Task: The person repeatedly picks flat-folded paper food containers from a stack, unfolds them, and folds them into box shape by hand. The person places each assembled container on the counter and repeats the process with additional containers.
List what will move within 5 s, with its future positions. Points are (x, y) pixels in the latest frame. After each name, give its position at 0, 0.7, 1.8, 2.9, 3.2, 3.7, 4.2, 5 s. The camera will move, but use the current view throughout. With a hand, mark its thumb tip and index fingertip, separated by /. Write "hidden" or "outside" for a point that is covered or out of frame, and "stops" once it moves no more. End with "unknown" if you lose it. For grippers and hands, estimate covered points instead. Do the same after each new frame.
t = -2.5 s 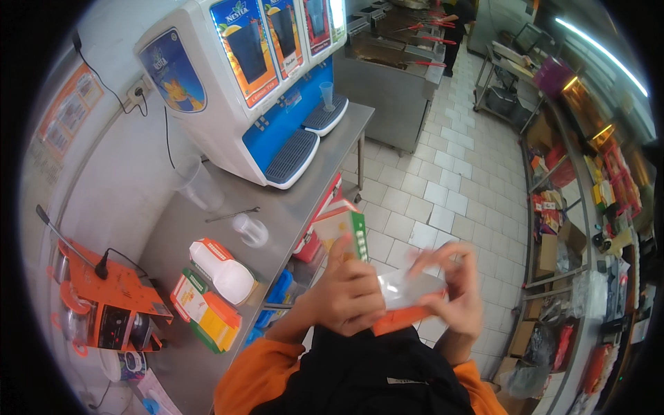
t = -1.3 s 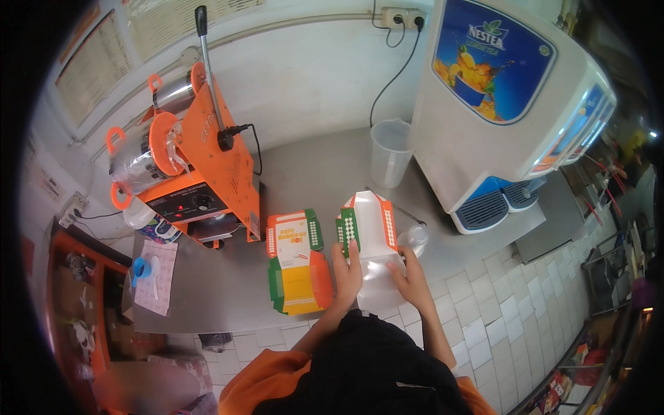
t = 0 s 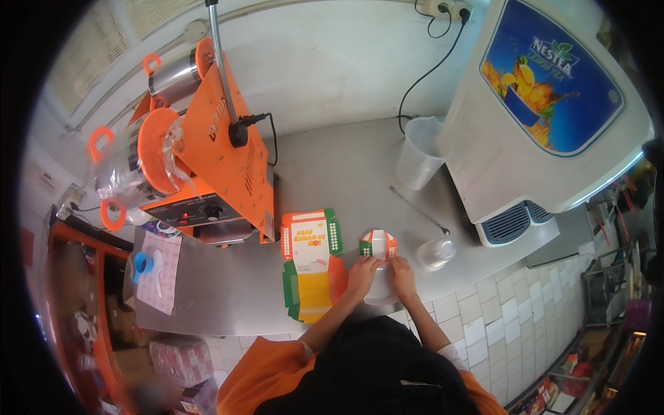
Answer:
printed paper food container: (312, 264) (314, 268) (393, 251) (534, 381) (541, 385) (539, 407) (595, 377) (515, 386)
left hand: (380, 263)/(378, 260) (316, 296)/(318, 292) (420, 320)/(428, 312) (540, 383)/(543, 374) (548, 393)/(549, 387) outside/(543, 412) outside/(569, 381) (546, 393)/(558, 377)
right hand: (392, 268)/(387, 260) (387, 265)/(385, 245) (431, 324)/(444, 309) (528, 398)/(534, 399) (529, 397)/(543, 396) (532, 411)/(541, 414) (542, 396)/(560, 387) (537, 405)/(542, 400)

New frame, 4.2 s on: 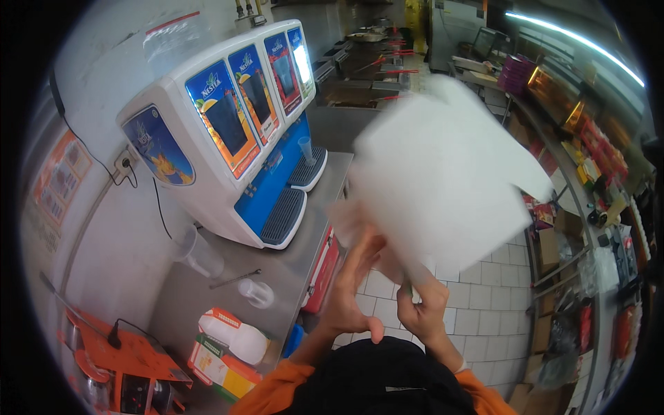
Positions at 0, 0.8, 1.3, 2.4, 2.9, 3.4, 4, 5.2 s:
printed paper food container: (436, 192) (330, 321) (362, 272) (365, 297) (363, 253) (345, 259) (399, 286) (407, 337)
left hand: (381, 328)/(376, 254) (371, 290)/(361, 266) (396, 312)/(398, 290) (386, 309)/(389, 300) (375, 310)/(374, 297) (353, 309)/(357, 294) (376, 315)/(363, 319) (400, 278)/(393, 290)
right hand: (393, 287)/(398, 260) (403, 297)/(398, 289) (383, 314)/(379, 298) (401, 318)/(397, 306) (386, 325)/(382, 307) (376, 333)/(381, 304) (395, 329)/(382, 323) (425, 369)/(431, 350)

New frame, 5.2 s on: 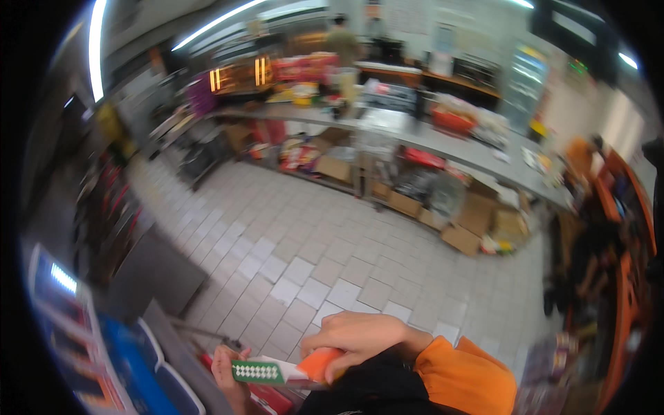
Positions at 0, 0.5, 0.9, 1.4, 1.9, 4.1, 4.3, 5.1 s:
printed paper food container: (285, 370) (357, 395) (403, 406) outside (593, 405) outside outside outside
left hand: (231, 351)/(244, 359) (356, 379)/(343, 378) (405, 410)/(387, 399) outside (584, 398)/(592, 389) outside outside outside
right hand: (319, 371)/(305, 357) (365, 400)/(362, 396) outside/(411, 411) (574, 384)/(558, 373) (581, 414)/(586, 397) outside outside outside

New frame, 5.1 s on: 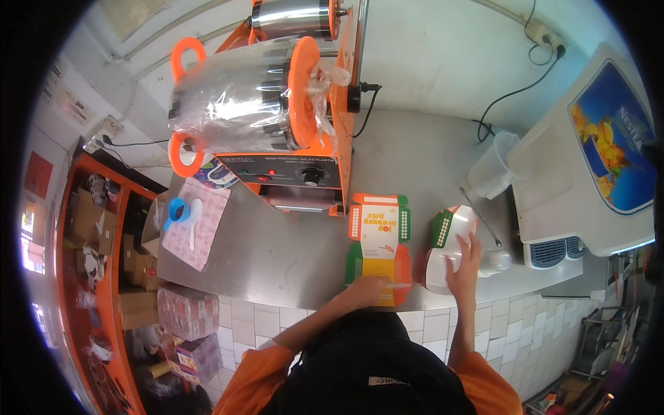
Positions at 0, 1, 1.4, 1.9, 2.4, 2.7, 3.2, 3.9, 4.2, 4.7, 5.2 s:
printed paper food container: (379, 249) (292, 306) (335, 316) (469, 308) (472, 296) (462, 349) (468, 377) (533, 298) (521, 278) (411, 361) (419, 378)
left hand: (381, 294)/(391, 285) (333, 357)/(334, 346) (361, 375)/(354, 358) (466, 384)/(467, 369) (465, 369)/(464, 357) (478, 396)/(464, 378) (494, 387)/(495, 388) (492, 382)/(509, 384) (476, 392)/(481, 356) (472, 365)/(460, 347) (474, 380)/(475, 359)
right hand: (446, 263)/(451, 242) (342, 356)/(337, 347) (370, 377)/(366, 373) (462, 376)/(470, 377) (476, 369)/(498, 358) (506, 364)/(515, 360) (491, 391)/(497, 398) (523, 379)/(563, 345) (503, 368)/(508, 362) (491, 375)/(506, 369) (490, 369)/(493, 364)

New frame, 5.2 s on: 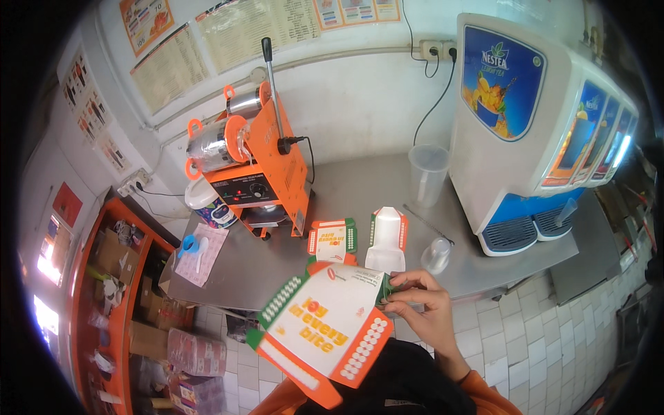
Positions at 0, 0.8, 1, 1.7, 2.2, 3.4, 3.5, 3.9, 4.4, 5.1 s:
printed paper food container: (324, 324) (350, 287) (316, 298) (302, 311) (287, 273) (354, 294) (357, 293) (353, 300) (344, 338) (333, 330)
left hand: (371, 321)/(362, 293) (343, 316)/(350, 302) (344, 308)/(344, 297) (340, 320)/(339, 315) (314, 312)/(326, 315) (346, 311)/(350, 319) (349, 311)/(353, 317) (351, 323)/(355, 325) (359, 319)/(345, 321) (386, 358)/(373, 345)
right hand: (387, 309)/(385, 300) (378, 321)/(369, 312) (358, 316)/(356, 303) (352, 324)/(350, 311) (336, 329)/(345, 285) (366, 330)/(361, 323) (367, 334)/(360, 327) (363, 337)/(361, 325) (399, 351)/(397, 345) (389, 354)/(385, 346)

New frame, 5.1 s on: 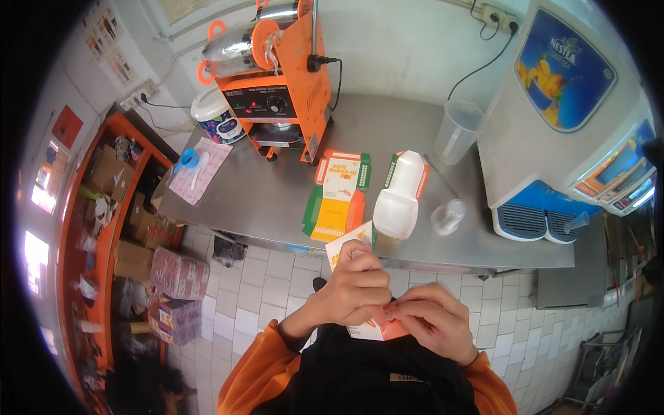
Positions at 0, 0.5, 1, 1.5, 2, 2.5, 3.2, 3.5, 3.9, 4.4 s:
printed paper food container: (368, 290) (438, 285) (380, 279) (384, 228) (403, 186) (400, 185) (443, 190) hidden hidden hidden
printed paper food container: (336, 196) (336, 196) (336, 196) (336, 196) (336, 196) (336, 196) (491, 316) (546, 361) (588, 395) hidden
left hand: (395, 322)/(381, 303) (388, 324)/(387, 321) (341, 225)/(346, 207) (364, 218)/(365, 222) (397, 197)/(389, 190) (397, 206)/(399, 189) (406, 270)/(431, 251) (505, 352)/(519, 336) (578, 386)/(588, 374) unknown
right hand: (397, 317)/(397, 308) (437, 226)/(414, 222) (387, 254)/(388, 241) (391, 237)/(384, 243) (414, 209)/(423, 206) (413, 218)/(416, 206) (460, 275)/(474, 264) (535, 382)/(550, 381) outside/(572, 410) unknown

